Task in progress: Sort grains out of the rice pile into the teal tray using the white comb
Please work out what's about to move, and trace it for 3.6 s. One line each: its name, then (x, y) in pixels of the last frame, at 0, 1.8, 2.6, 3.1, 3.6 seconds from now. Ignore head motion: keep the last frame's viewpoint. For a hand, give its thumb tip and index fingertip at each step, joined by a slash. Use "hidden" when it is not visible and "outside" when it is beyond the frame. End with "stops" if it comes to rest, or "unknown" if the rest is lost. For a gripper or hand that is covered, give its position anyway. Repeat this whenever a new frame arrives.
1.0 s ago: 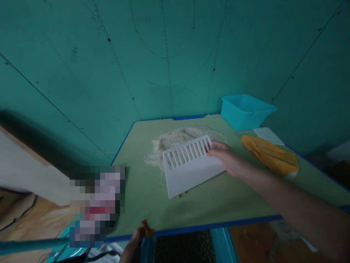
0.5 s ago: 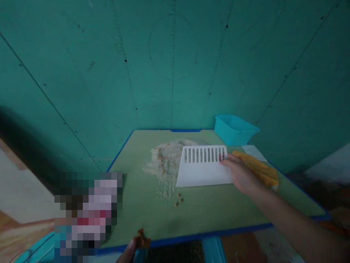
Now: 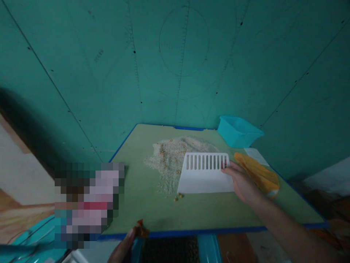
white slotted plastic comb: (206, 173) (209, 189) (190, 186) (195, 197) (209, 156)
small cluster of brown grains: (179, 197) (176, 205) (153, 227) hidden hidden
right hand: (221, 169)/(219, 164) (227, 188)/(225, 181) (209, 184)/(206, 177) (215, 189)/(212, 183) (224, 159)/(223, 155)

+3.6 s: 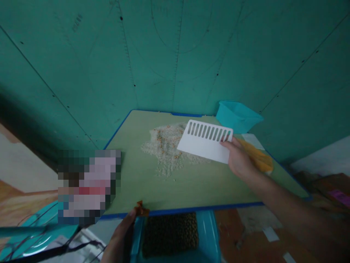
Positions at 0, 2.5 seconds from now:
white slotted plastic comb: (207, 141) (198, 164)
right hand: (221, 143)/(221, 139) (216, 162)/(214, 155)

